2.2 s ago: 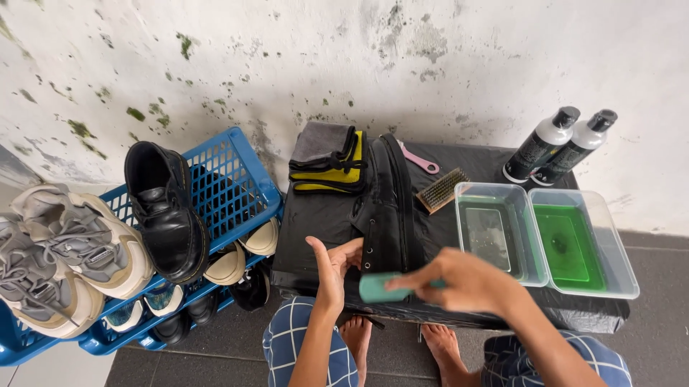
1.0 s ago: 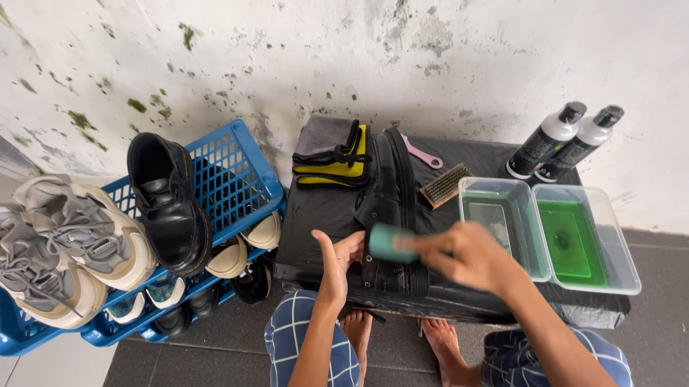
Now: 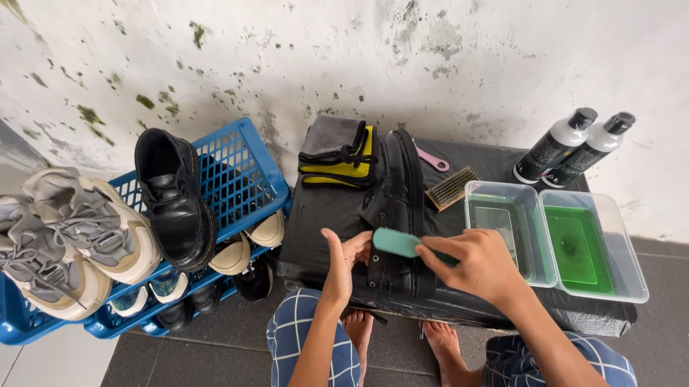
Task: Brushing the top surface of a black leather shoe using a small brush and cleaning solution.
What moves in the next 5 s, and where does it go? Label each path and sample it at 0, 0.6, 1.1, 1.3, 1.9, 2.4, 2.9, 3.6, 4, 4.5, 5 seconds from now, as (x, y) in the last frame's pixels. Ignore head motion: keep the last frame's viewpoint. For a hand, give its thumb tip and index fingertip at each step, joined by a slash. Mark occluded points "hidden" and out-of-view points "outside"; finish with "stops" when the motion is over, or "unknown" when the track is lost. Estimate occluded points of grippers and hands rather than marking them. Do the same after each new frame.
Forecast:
teal scrub brush: (408, 246) (405, 225) (397, 251) (398, 243) (409, 220) (394, 264) (414, 200) (403, 255) (396, 260) (399, 231) (412, 195)
left hand: (319, 233)/(386, 238) (321, 231)/(377, 230) (323, 230)/(387, 231) (320, 230)/(384, 231) (318, 233)/(387, 232) (320, 236)/(379, 233) (317, 230)/(388, 229) (317, 231)/(379, 225) (319, 232)/(377, 223) (324, 233)/(366, 220) (325, 237)/(365, 224)
right hand: (422, 251)/(420, 247) (414, 228)/(443, 241) (408, 255)/(438, 264) (408, 252)/(436, 257) (420, 229)/(447, 240) (399, 271)/(432, 277) (420, 210)/(444, 218) (413, 261)/(429, 266) (405, 270)/(422, 268) (407, 238)/(431, 252) (419, 205)/(440, 218)

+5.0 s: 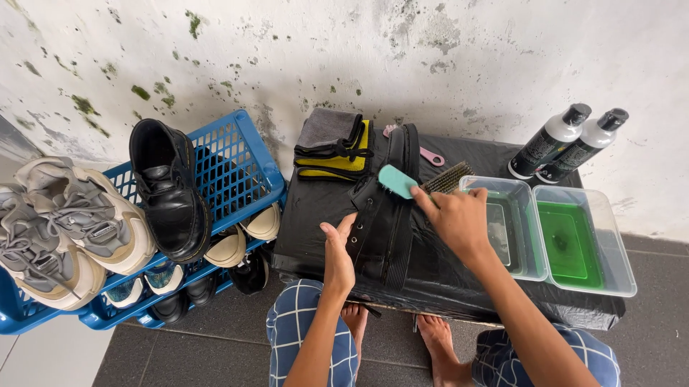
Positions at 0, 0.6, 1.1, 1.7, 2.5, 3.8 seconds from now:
black leather shoe: (385, 206) (386, 206) (388, 201) (401, 204) stops
teal scrub brush: (407, 187) (403, 186) (385, 230) (458, 181) (511, 167) (505, 176)
left hand: (320, 228)/(360, 216) (320, 228)/(360, 217) (323, 222)/(367, 212) (385, 226)/(382, 215) (370, 208)/(370, 245) (428, 231)/(402, 212)
right hand: (414, 197)/(434, 211) (412, 195)/(432, 208) (396, 230)/(424, 246) (473, 184)/(482, 224) (528, 181)/(510, 206) (519, 189)/(510, 212)

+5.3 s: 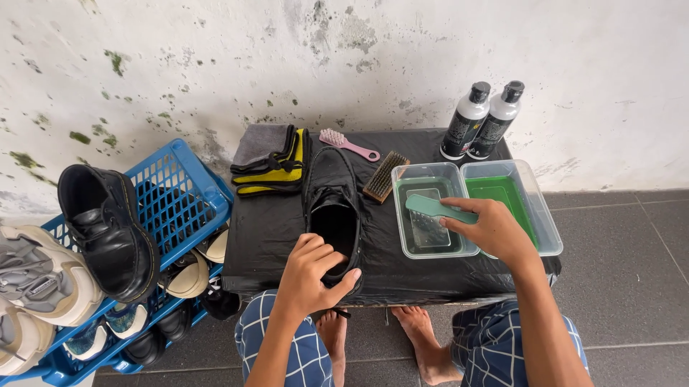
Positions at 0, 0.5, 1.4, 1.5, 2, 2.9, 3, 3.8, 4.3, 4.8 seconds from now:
black leather shoe: (333, 213) (332, 214) (332, 217) (332, 218) (328, 213) (311, 221) (311, 222) (304, 226) stops
teal scrub brush: (436, 210) (432, 211) (429, 202) (427, 206) (422, 182) (350, 251) (345, 253) (325, 271) (331, 236) (329, 219)
left hand: (356, 271)/(344, 268) (358, 268)/(344, 269) (356, 266)/(343, 280) (355, 263)/(344, 278) (312, 220)/(320, 249) (290, 252)/(291, 288) (284, 252)/(287, 288) (248, 259)/(264, 293) (244, 259)/(258, 293) (254, 263)/(269, 294)
right hand: (441, 222)/(441, 201) (439, 221)/(436, 201) (444, 217)/(439, 207) (441, 219)/(436, 209) (440, 205)/(435, 187) (362, 276)/(360, 239) (357, 277)/(353, 241) (341, 288)/(331, 263) (342, 261)/(338, 228) (340, 245)/(339, 211)

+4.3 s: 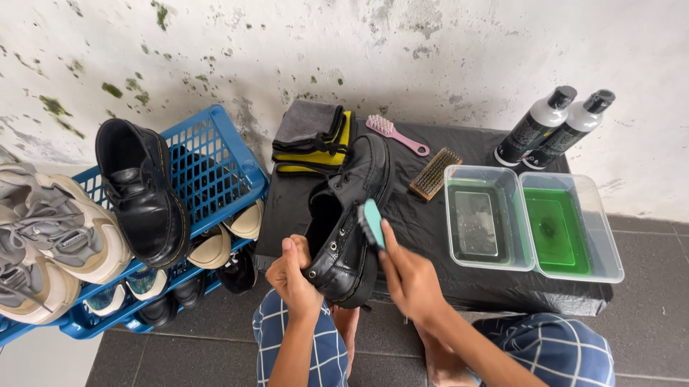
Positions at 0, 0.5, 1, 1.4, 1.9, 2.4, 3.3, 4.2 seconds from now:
black leather shoe: (350, 216) (354, 218) (361, 222) (362, 224) (364, 225) (360, 227) (361, 227) (348, 220)
teal scrub brush: (376, 231) (378, 213) (390, 201) (389, 203) (384, 223) (391, 239) (388, 229) (375, 242)
left hand: (289, 245)/(297, 282) (300, 251)/(309, 284) (314, 256)/(318, 290) (325, 256)/(324, 291) (327, 259)/(327, 291) (317, 257)/(320, 292) (324, 256)/(326, 292) (282, 243)/(292, 282)
right hand: (384, 258)/(385, 224) (386, 242)/(389, 206) (397, 228)/(400, 193) (402, 229)/(396, 200) (396, 250)/(387, 222) (406, 270)/(396, 238) (402, 254)/(394, 227) (382, 273)/(380, 240)

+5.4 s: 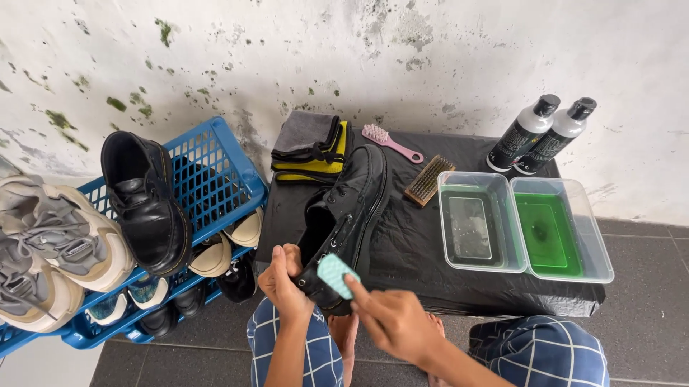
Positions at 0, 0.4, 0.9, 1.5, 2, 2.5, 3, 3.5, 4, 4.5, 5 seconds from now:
teal scrub brush: (344, 283) (353, 264) (361, 244) (351, 268) (380, 220) (355, 265) (364, 254) (363, 264) (352, 297) (379, 249) (357, 294)
left hand: (278, 251)/(287, 287) (277, 251)/(286, 287) (276, 251)/(287, 285) (281, 253)/(293, 286) (287, 254)/(298, 289) (289, 256)/(304, 289) (293, 258)/(307, 292) (302, 262)/(313, 294) (297, 259)/(308, 293) stops
right hand: (357, 308)/(347, 280) (370, 287)/(359, 268) (372, 271)/(361, 249) (368, 291)/(358, 264) (387, 249)/(388, 216) (366, 289)/(353, 266) (375, 281)/(367, 255) (372, 289)/(363, 265) (362, 312)/(352, 294) (384, 274)/(383, 248) (365, 313)/(350, 295)

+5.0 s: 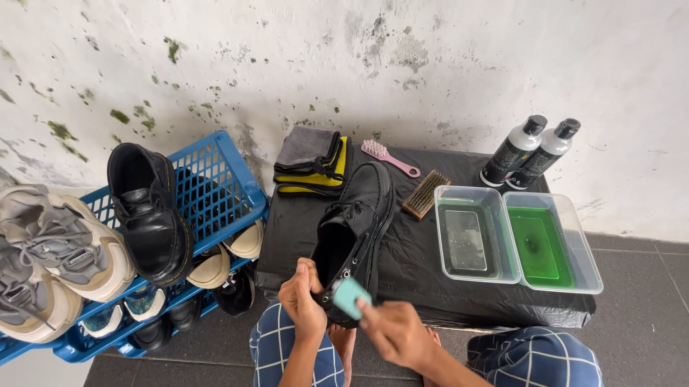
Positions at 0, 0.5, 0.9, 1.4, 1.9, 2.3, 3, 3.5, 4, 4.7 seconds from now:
black leather shoe: (355, 236) (354, 238) (355, 237) (346, 237) (338, 237) (332, 237) (339, 231) (350, 240) stops
teal scrub brush: (358, 304) (379, 254) (377, 259) (367, 255) (353, 257) (354, 264) (335, 296) (364, 252) (352, 291) (360, 303)
left hand: (300, 269)/(313, 302) (300, 268)/(309, 302) (300, 268)/(315, 300) (283, 263)/(295, 296) (271, 262)/(283, 294) (267, 262)/(277, 292) (279, 263)/(287, 295) (297, 272)/(307, 306) (292, 278)/(319, 310) (281, 275)/(311, 307)
right hand: (366, 323)/(352, 305) (388, 277)/(383, 253) (384, 282)/(382, 257) (378, 275)/(367, 255) (362, 278)/(352, 253) (362, 286)/(353, 261) (350, 323)/(333, 292) (375, 280)/(368, 248) (364, 317)/(351, 291) (367, 326)/(360, 301)

